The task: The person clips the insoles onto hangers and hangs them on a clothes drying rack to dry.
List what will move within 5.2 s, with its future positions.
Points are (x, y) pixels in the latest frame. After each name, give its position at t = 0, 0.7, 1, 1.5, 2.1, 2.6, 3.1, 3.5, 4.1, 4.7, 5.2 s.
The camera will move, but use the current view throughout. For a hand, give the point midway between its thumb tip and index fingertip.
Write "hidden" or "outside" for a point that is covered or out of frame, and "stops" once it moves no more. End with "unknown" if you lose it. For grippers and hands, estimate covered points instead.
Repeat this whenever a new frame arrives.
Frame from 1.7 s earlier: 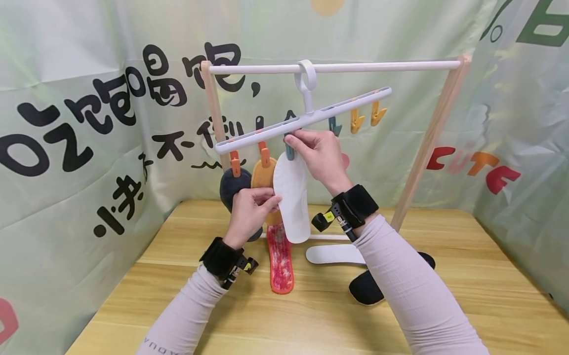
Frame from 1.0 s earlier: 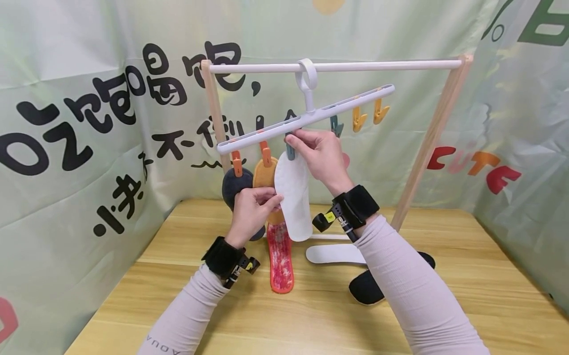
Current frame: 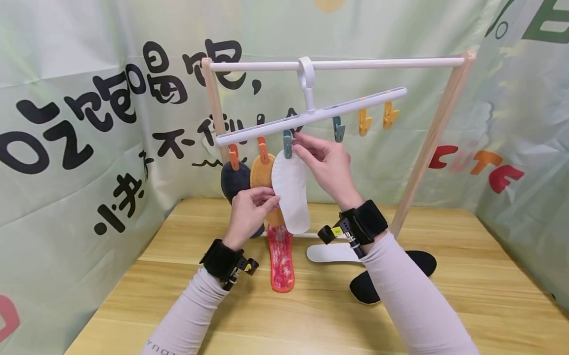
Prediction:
left hand: (284, 198) (281, 203) (281, 207) (282, 210) (281, 212) (282, 216) (282, 218) (281, 216) (280, 219) (279, 224) (277, 228)
right hand: (299, 140) (310, 165) (308, 176) (306, 192) (303, 204) (302, 215) (303, 222) (304, 224) (304, 234) (301, 239) (300, 241)

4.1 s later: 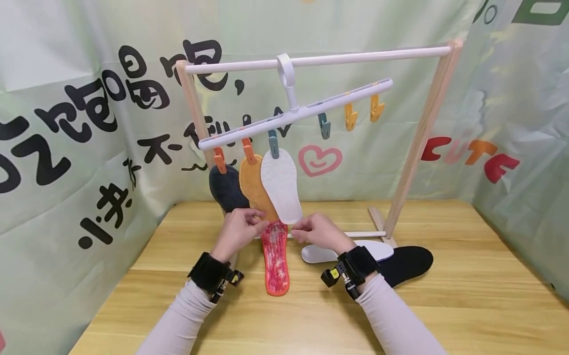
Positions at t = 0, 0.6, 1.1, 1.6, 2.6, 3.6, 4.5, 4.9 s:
left hand: (271, 221) (271, 226) (269, 230) (267, 234) (267, 242) (270, 237) (271, 237) (274, 243)
right hand: (297, 235) (294, 240) (293, 242) (291, 246) (289, 246) (288, 245) (289, 244) (293, 247)

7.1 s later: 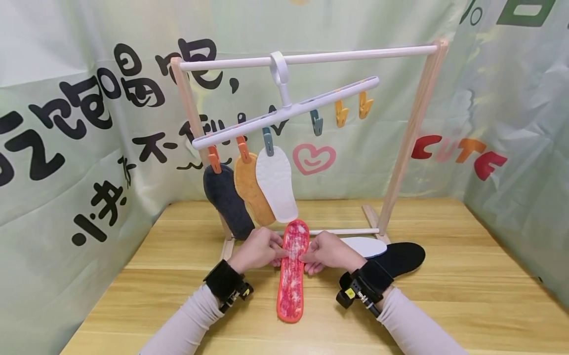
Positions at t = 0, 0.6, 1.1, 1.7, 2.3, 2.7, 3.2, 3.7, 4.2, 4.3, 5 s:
red patterned insole: (293, 270) (295, 272) (297, 269) (298, 267) (297, 264) (296, 261) (296, 258) (296, 250) (295, 242) (296, 239) (302, 222)
left hand: (292, 254) (295, 255) (295, 254) (296, 253) (297, 250) (297, 247) (296, 246) (295, 239) (294, 233) (293, 231) (297, 215)
right hand: (307, 264) (310, 265) (312, 263) (312, 262) (312, 259) (310, 256) (310, 253) (311, 247) (312, 241) (312, 239) (325, 195)

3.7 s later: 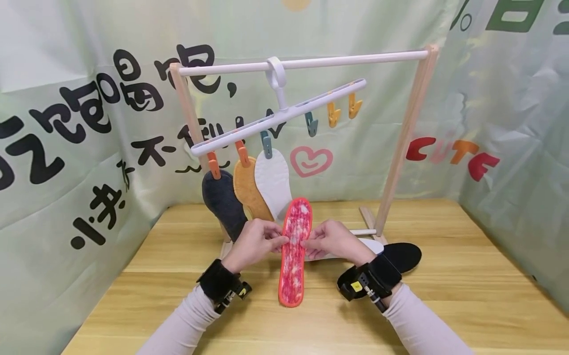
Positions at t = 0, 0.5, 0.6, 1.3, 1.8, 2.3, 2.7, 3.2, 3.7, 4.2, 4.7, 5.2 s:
red patterned insole: (294, 251) (294, 243) (294, 240) (300, 223) (303, 213) (302, 209) (301, 206) (303, 205) (300, 205) (302, 204) (303, 201) (304, 200)
left hand: (293, 241) (292, 234) (291, 232) (295, 216) (298, 207) (298, 201) (298, 200) (299, 200) (297, 200) (298, 199) stops
right hand: (309, 248) (310, 242) (310, 240) (322, 197) (321, 154) (318, 127) (316, 120) (313, 126) stops

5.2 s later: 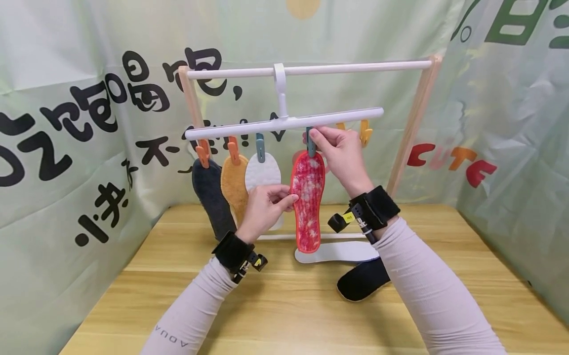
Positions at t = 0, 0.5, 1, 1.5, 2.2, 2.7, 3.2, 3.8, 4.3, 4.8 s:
red patterned insole: (308, 201) (309, 200) (309, 198) (307, 195) (320, 177) stops
left hand: (302, 197) (303, 195) (303, 193) (300, 194) (301, 202) (307, 208) (318, 216) (327, 227) (332, 230) (336, 235)
right hand: (312, 130) (312, 130) (312, 131) (310, 135) (323, 145) (335, 157) (337, 176) (344, 219) (348, 241) (351, 258)

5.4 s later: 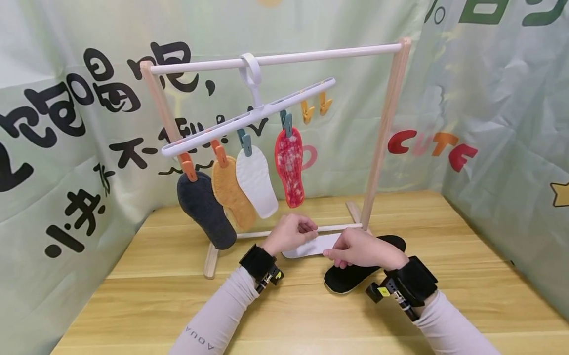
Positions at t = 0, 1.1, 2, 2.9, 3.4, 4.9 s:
left hand: (323, 234) (320, 240) (320, 244) (320, 248) stops

